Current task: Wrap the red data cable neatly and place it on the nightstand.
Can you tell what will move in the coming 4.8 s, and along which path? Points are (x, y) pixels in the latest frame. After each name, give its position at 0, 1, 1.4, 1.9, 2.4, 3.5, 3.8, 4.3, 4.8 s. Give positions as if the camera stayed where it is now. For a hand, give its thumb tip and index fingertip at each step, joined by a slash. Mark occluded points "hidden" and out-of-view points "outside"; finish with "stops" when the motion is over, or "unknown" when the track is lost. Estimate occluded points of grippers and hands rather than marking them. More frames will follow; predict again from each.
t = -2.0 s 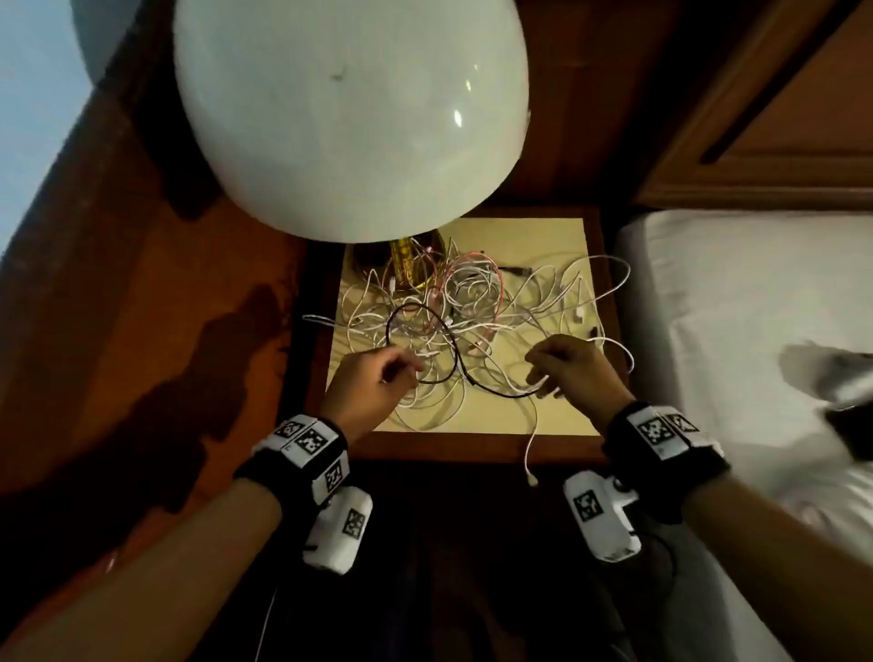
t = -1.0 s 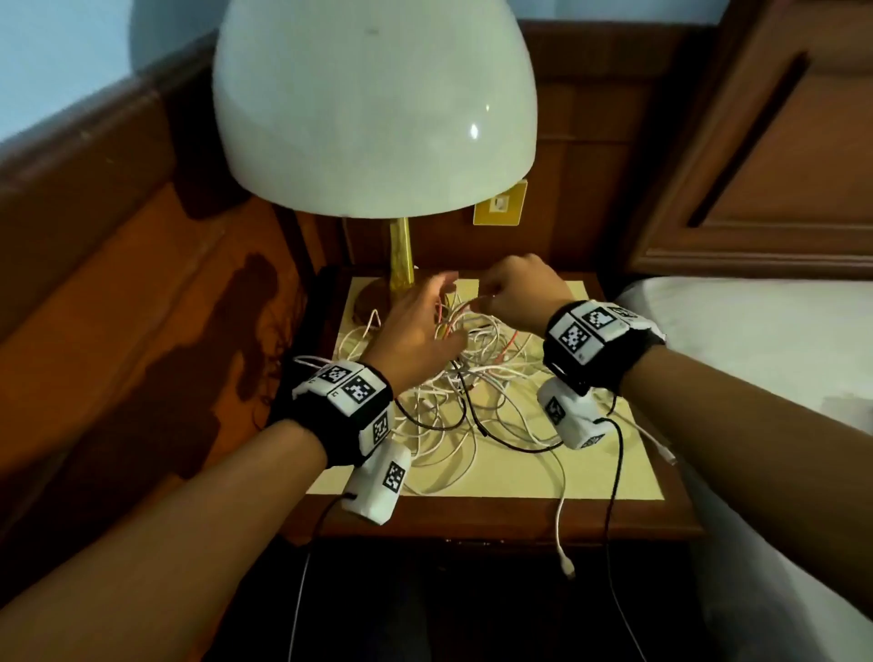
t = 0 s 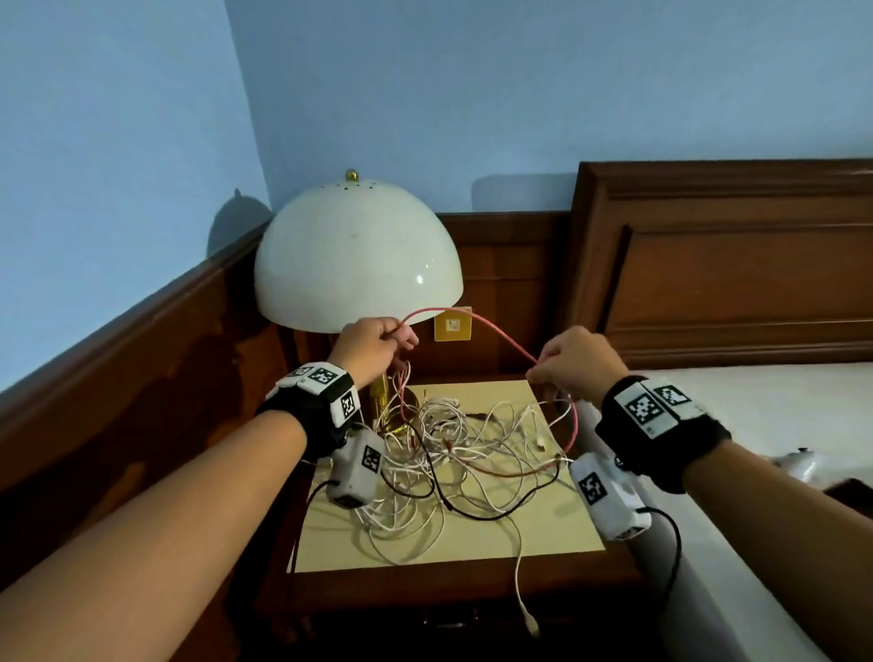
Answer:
red data cable: (498, 332) (544, 265) (501, 342) (493, 313) (505, 370) (455, 481) (446, 462) (485, 485) (475, 542)
left hand: (406, 328)/(417, 343) (401, 336)/(404, 366) (429, 312)/(421, 342) (412, 343)/(411, 363) (389, 413)/(385, 438) (366, 414)/(392, 424) (405, 425)/(431, 440) (440, 446)/(457, 473) (461, 474)/(448, 500)
right hand: (529, 373)/(538, 383) (577, 292)/(585, 314) (506, 373)/(491, 345) (480, 320)/(499, 308) (516, 371)/(536, 365) (490, 528)/(504, 535) (490, 503)/(494, 522) (503, 444)/(498, 470) (474, 475)/(473, 505)

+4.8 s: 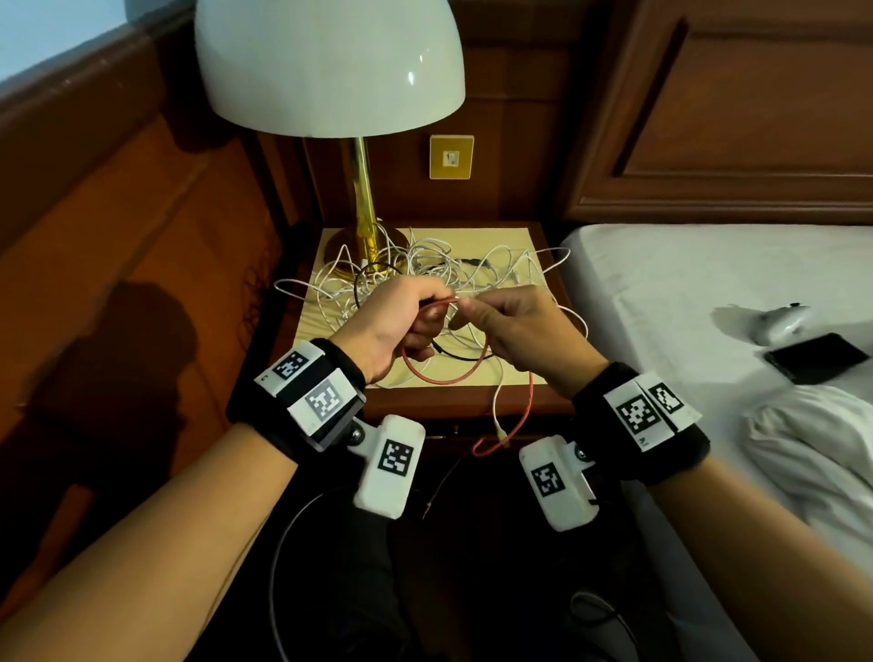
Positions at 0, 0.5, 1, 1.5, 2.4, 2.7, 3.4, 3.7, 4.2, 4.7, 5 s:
red data cable: (457, 358) (449, 350) (471, 350) (445, 328) (441, 370) (460, 340) (462, 357) (462, 352) (410, 299) (442, 299) (455, 317)
left hand: (447, 294)/(431, 315) (430, 296)/(442, 327) (448, 313)/(458, 344) (403, 300)/(410, 321) (406, 295)/(423, 323) (437, 314)/(453, 341) (442, 319)/(449, 351) (452, 317)/(452, 360) (371, 272)/(380, 292) (444, 278)/(464, 294) (448, 293)/(465, 313)
right hand: (461, 295)/(458, 326) (476, 317)/(461, 336) (501, 323)/(481, 333) (495, 350)/(497, 362) (471, 370)/(476, 390) (480, 338)/(480, 365) (482, 335)/(485, 364) (479, 332)/(478, 359) (491, 345)/(505, 345) (460, 344)/(459, 354) (472, 299)/(481, 304)

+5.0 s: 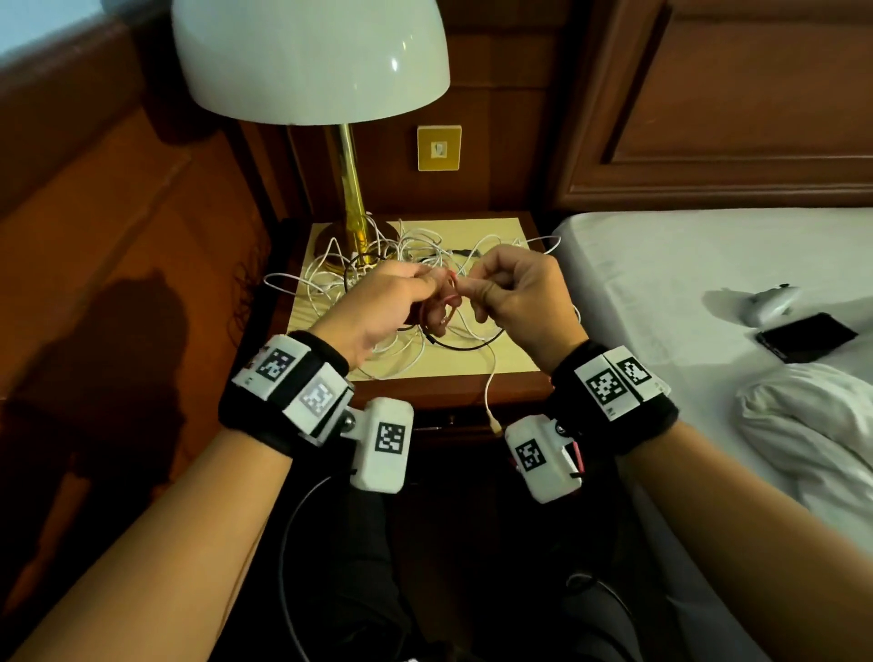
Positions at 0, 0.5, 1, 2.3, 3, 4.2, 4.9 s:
red data cable: (445, 300) (439, 310) (446, 330) (426, 304) (447, 356) (443, 346) (435, 386)
left hand: (437, 276)/(455, 296) (431, 262)/(445, 296) (442, 275)/(443, 307) (429, 281)/(440, 306) (441, 319)/(450, 349) (448, 322)/(449, 348) (444, 327)/(452, 346)
right hand: (461, 282)/(470, 287) (450, 275)/(452, 275) (450, 286)/(459, 310) (436, 359)/(439, 374) (452, 330)/(470, 340) (440, 370)/(448, 333) (441, 371)/(451, 379)

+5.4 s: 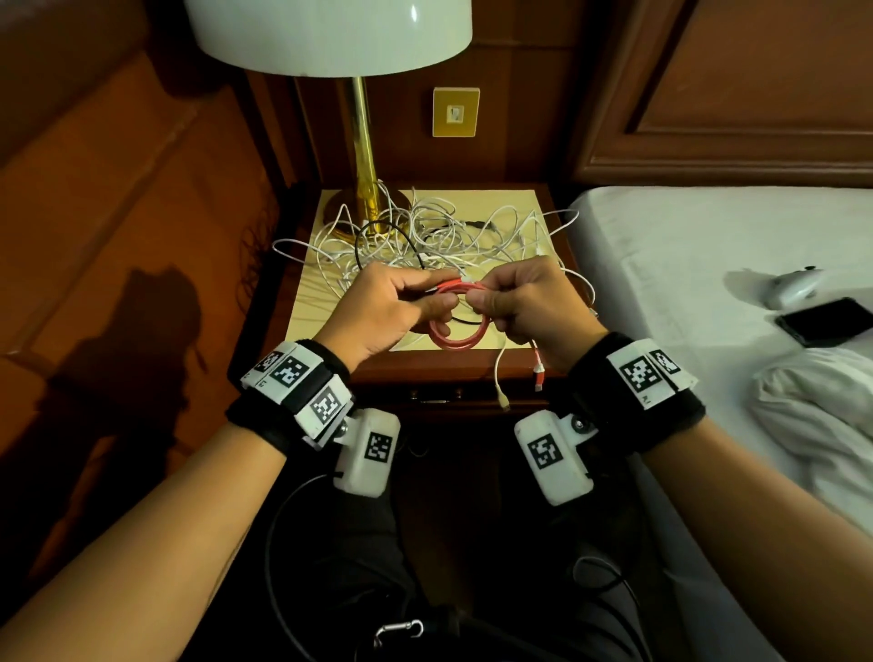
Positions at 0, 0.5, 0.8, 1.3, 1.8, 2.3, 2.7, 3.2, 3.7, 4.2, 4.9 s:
red data cable: (460, 314) (456, 352) (471, 330) (464, 302) (469, 306) (472, 300) (463, 299) (465, 300) (486, 306) (508, 316) (486, 308)
left hand: (452, 304)/(456, 267) (456, 334)/(468, 308) (466, 311)/(471, 281) (460, 281)/(457, 263) (461, 287)/(453, 267) (469, 277)/(451, 255) (461, 277)/(433, 257) (458, 283)/(440, 268) (473, 302)/(484, 308) (492, 304)/(499, 318) (460, 303)/(467, 304)
right hand: (468, 296)/(477, 312) (494, 320)/(497, 321) (488, 311)/(481, 294) (468, 308)/(464, 302) (482, 301)/(473, 305) (481, 315)/(500, 319) (494, 313)/(489, 320) (492, 316)/(487, 326) (490, 316)/(488, 309) (526, 319)/(522, 320) (505, 307)/(500, 310)

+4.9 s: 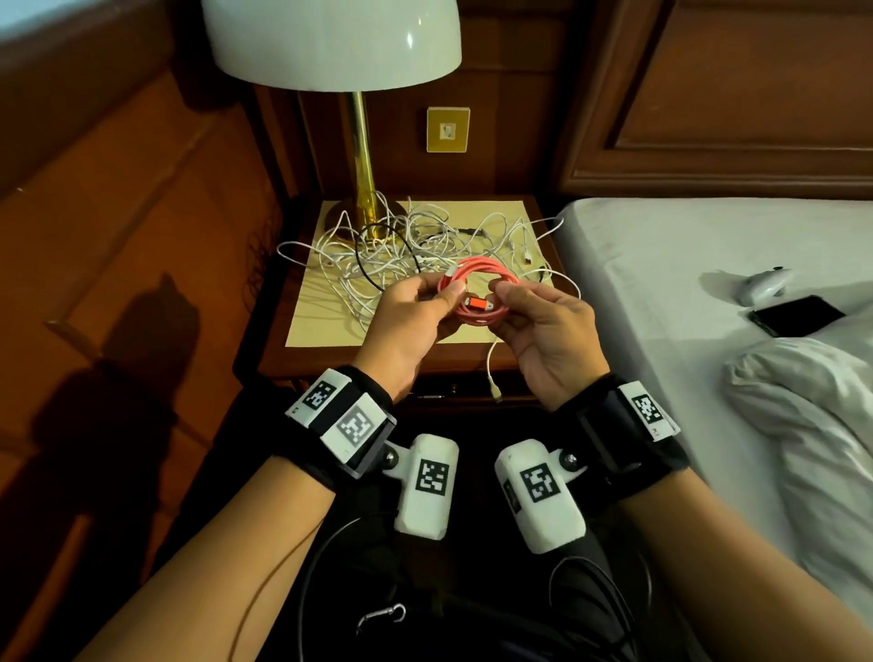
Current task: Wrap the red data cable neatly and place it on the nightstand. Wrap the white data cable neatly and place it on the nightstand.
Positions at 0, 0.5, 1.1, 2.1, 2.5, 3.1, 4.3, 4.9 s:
red data cable: (480, 289) (471, 294) (472, 293) (517, 239) (505, 187) (506, 213) stops
white data cable: hidden hidden hidden hidden (441, 217) (441, 217) (504, 97) outside
left hand: (457, 285)/(463, 286) (451, 284)/(456, 282) (453, 297)/(451, 291) (378, 274)/(341, 258) (366, 273)/(344, 276) (368, 278)/(349, 282) (426, 208)/(421, 186) outside
right hand: (498, 288)/(493, 290) (492, 292)/(492, 294) (486, 290)/(486, 285) (532, 239)/(532, 241) (516, 189)/(516, 192) (525, 203)/(527, 204) (520, 98)/(512, 106) outside

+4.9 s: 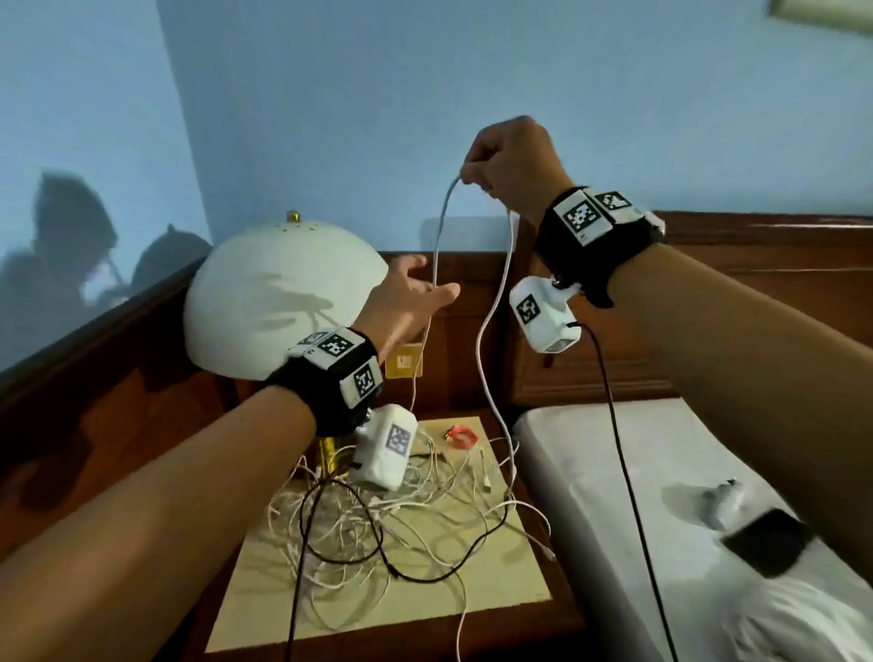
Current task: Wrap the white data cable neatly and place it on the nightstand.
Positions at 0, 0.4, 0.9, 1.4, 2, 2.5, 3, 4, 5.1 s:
white data cable: (471, 205) (466, 139) (461, 293) (437, 393) (413, 563) (401, 607) (408, 643) (411, 631) (388, 608)
left hand: (454, 280)/(422, 256) (405, 220)/(426, 240) (425, 269)/(436, 297) (326, 371)/(339, 389) (277, 529)/(263, 565) (267, 578)/(288, 573) (357, 583)/(380, 602) (367, 599)/(391, 625) (298, 587)/(310, 600)
right hand: (466, 176)/(464, 180) (493, 121)/(495, 133) (449, 316)/(452, 338) (489, 421)/(499, 431) (489, 575)/(517, 577) (472, 653)/outside (447, 639)/outside (478, 621)/(483, 644) outside

